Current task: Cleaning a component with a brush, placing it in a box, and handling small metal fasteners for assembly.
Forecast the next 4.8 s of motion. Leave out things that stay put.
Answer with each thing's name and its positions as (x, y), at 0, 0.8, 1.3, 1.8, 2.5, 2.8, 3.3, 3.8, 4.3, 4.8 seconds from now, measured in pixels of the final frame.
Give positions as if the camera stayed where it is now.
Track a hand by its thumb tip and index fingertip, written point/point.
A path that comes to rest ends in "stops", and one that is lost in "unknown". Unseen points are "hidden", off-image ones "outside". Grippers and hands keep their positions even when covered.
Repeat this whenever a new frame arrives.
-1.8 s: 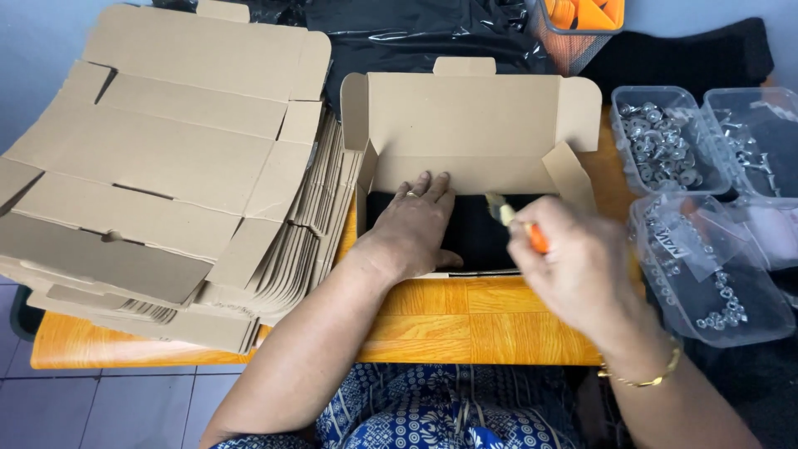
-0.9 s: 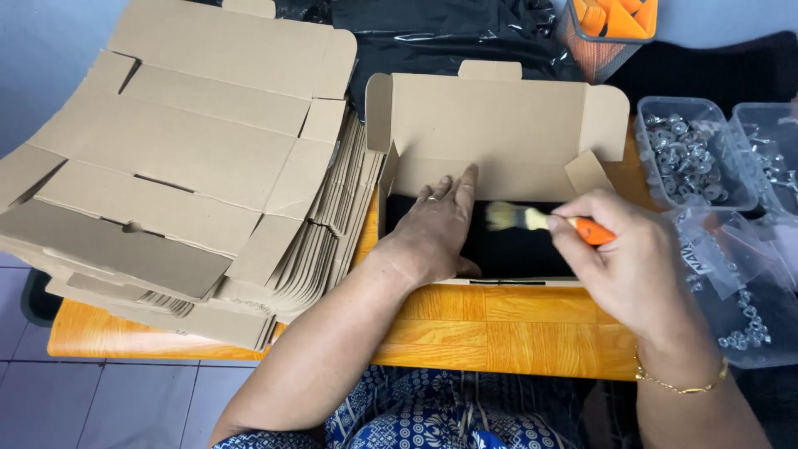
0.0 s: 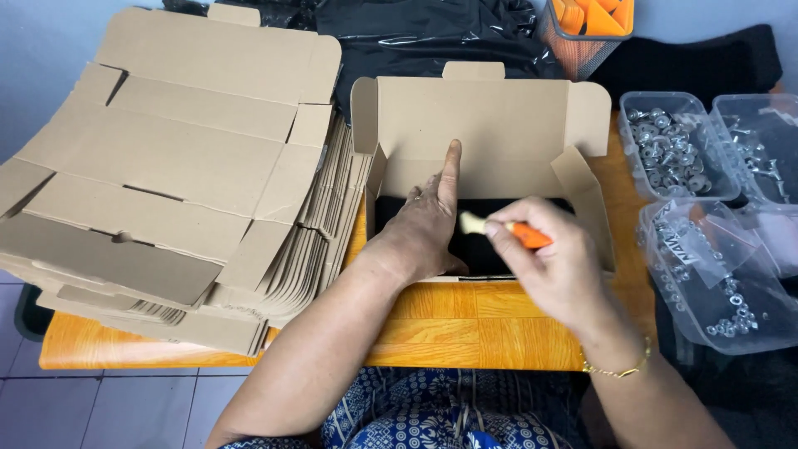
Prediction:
paintbrush with orange-tipped handle: (491, 228) (520, 233) (581, 232) (583, 233) (595, 244) (728, 217) (667, 216) (626, 246) (616, 282) (616, 282)
left hand: (455, 267)/(453, 143) (452, 274)/(462, 156) (454, 271)/(464, 201) (456, 271)/(456, 207) (482, 262)/(469, 228) (485, 250)/(476, 197) (487, 260)/(466, 218) (483, 267)/(462, 224) (393, 152)/(363, 133) (387, 167)/(352, 141)
right hand: (496, 230)/(495, 222) (524, 241)/(527, 238) (576, 235)/(578, 236) (569, 245)/(569, 236) (593, 253)/(598, 240) (718, 231)/(730, 222) (649, 253)/(645, 215) (606, 287)/(621, 265) (632, 207)/(646, 170) (566, 182)/(574, 182)

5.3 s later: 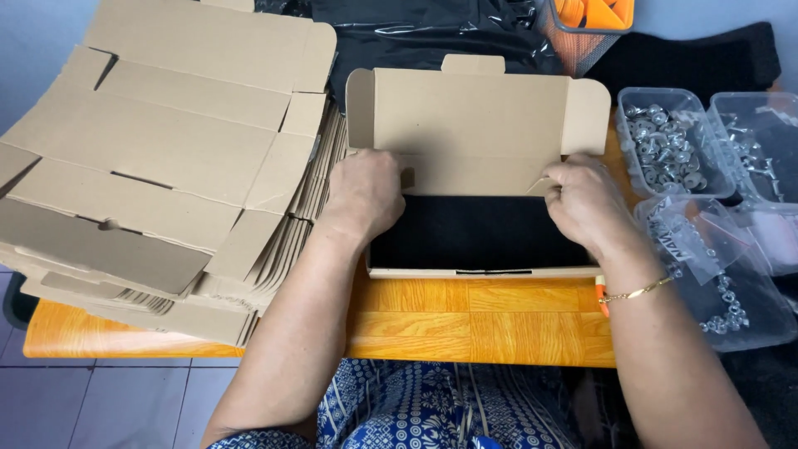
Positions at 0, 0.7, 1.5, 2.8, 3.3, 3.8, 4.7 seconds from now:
open cardboard mailer box: (476, 173) (475, 177) (474, 178) (476, 136) stops
black rectangular pad: (476, 232) (476, 232) (476, 233) (476, 191) (458, 199) stops
left hand: (391, 184)/(392, 185) (416, 195)/(410, 164) (449, 256)/(443, 220) (459, 225)/(477, 197) (494, 266)/(510, 190) (522, 237)/(526, 196) (575, 187)/(578, 183)
right hand: (556, 191)/(541, 180) (542, 205)/(556, 158) (501, 251)/(501, 201) (775, 194)/(790, 168) (753, 170)/(742, 172) (758, 198)/(745, 187) (775, 151)/(763, 141)

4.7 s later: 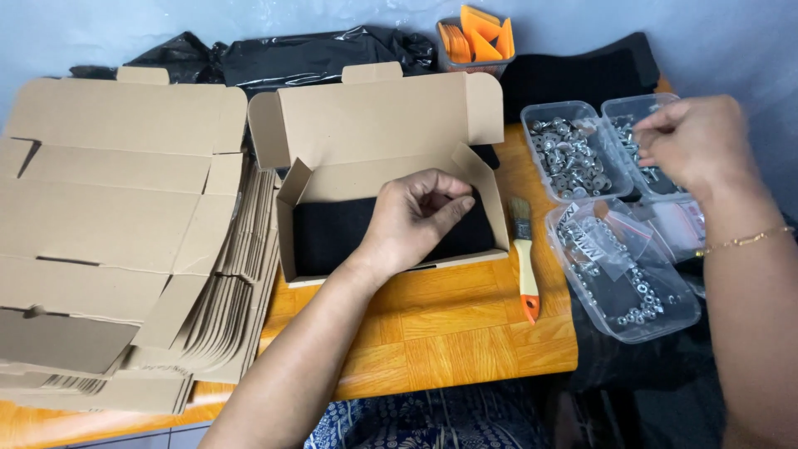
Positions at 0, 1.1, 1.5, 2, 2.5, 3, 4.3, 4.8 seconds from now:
small silver bolt: (636, 132) (472, 195) (476, 195) (487, 204) (485, 196) (491, 200) (495, 215) (483, 214)
silver washer: hidden hidden hidden (502, 173) (483, 198) (484, 204) (493, 217) (485, 214)
left hand: (468, 209)/(470, 204) (464, 203)/(471, 196) (466, 204)/(472, 197) (475, 213)/(483, 203) (475, 206)/(483, 199) (479, 210)/(488, 202) (482, 214)/(498, 202) (476, 212)/(494, 204)
right hand: (647, 147)/(636, 140) (569, 195)/(569, 181) (594, 169)/(592, 167) (513, 183)/(510, 173) (495, 204)/(486, 188) (492, 210)/(489, 195) (493, 238)/(493, 217) (647, 294)/(657, 282)

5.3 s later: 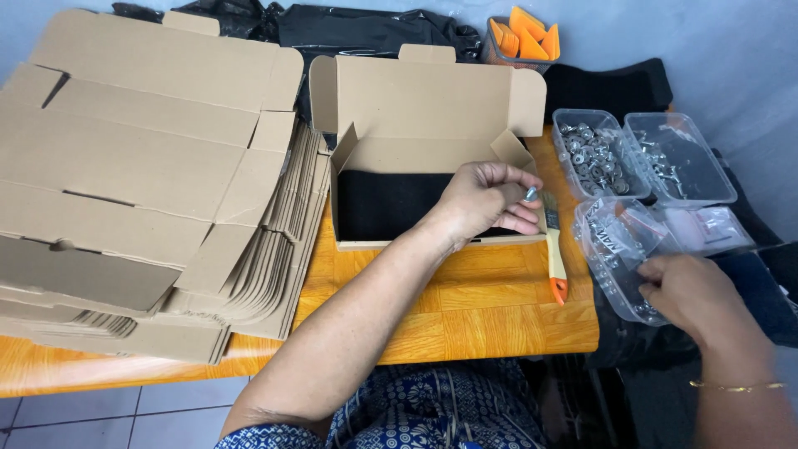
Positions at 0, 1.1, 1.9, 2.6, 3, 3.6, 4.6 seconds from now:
small silver bolt: (530, 195) (540, 224) (539, 225) (539, 225) (539, 228) (540, 222) (540, 221)
silver washer: (531, 195) (540, 224) hidden hidden (539, 228) hidden (540, 221)
left hand: (522, 195)/(539, 187) (533, 216)/(541, 216) (536, 218)/(536, 218) (537, 218)/(533, 219) (536, 220)/(532, 221) (535, 219)/(534, 216) (533, 212)/(531, 208)
right hand: (653, 295)/(648, 280) (550, 222)/(544, 207) (545, 236)/(546, 227) (542, 234)/(546, 223) (547, 241)/(548, 225) (547, 230)/(549, 224) (543, 223)/(542, 210)

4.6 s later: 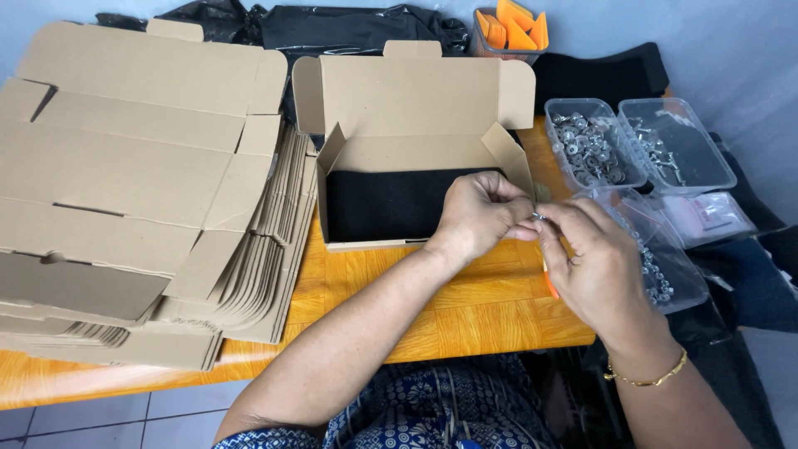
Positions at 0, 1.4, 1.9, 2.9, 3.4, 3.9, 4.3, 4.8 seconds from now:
small silver bolt: (535, 217) (522, 209) (513, 202) (491, 175) (497, 176) (497, 177) (498, 180) (494, 142)
silver washer: (535, 217) hidden (513, 202) (502, 184) (496, 176) (496, 175) (498, 180) (494, 142)
small silver nut: (539, 217) hidden (518, 200) (510, 181) (506, 172) (507, 172) (509, 178) (499, 145)
left hand: (527, 208)/(525, 204) (520, 205)/(519, 201) (504, 193)/(506, 190) (485, 176)/(483, 174) (487, 172)/(486, 171) (489, 174)/(485, 172) (489, 177)/(486, 174) (485, 146)/(491, 134)
right hand: (537, 220)/(536, 207) (530, 204)/(530, 203) (513, 203)/(519, 192) (505, 169)/(502, 174) (519, 164)/(515, 170) (517, 171)/(514, 165) (511, 176)/(512, 169) (524, 155)/(513, 142)

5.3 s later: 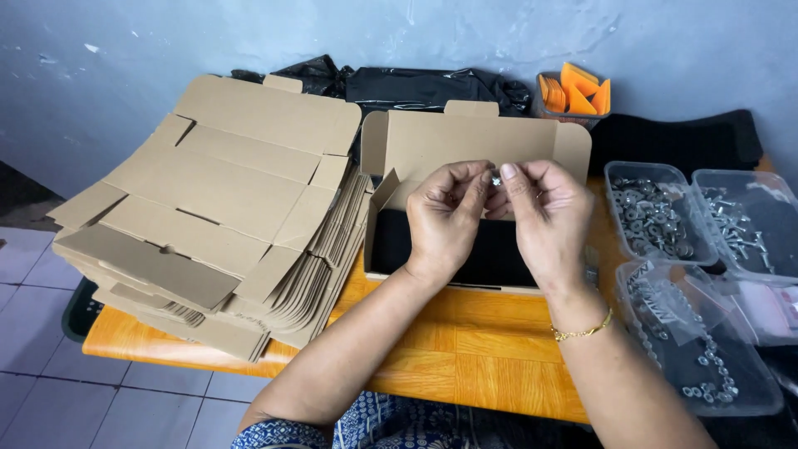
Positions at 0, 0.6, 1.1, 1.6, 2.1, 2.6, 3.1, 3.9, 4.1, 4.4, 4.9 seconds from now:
small silver bolt: (495, 178) (485, 185) (482, 192) (486, 200) (487, 203) stops
silver washer: (495, 177) (488, 186) (483, 192) (487, 200) (487, 203) (487, 203) (486, 204) (485, 205) hidden hidden hidden
small silver nut: (497, 181) (490, 185) (485, 188) (489, 193) (490, 192) (489, 197) (488, 196) (486, 196) hidden hidden hidden
left hand: (484, 176)/(486, 167) (482, 192)/(485, 184) (477, 192)/(484, 186) (477, 193)/(481, 199) (478, 193)/(482, 211) (477, 197)/(481, 207) stops
right hand: (506, 171)/(502, 169) (493, 181)/(492, 193) (486, 190)/(487, 190) (502, 188)/(498, 184) (495, 189)/(490, 182) (495, 193)/(496, 200) (493, 196)/(496, 198) (494, 194)/(494, 192) (494, 193)/(496, 189) (494, 192)/(495, 199) (493, 194)/(494, 202)

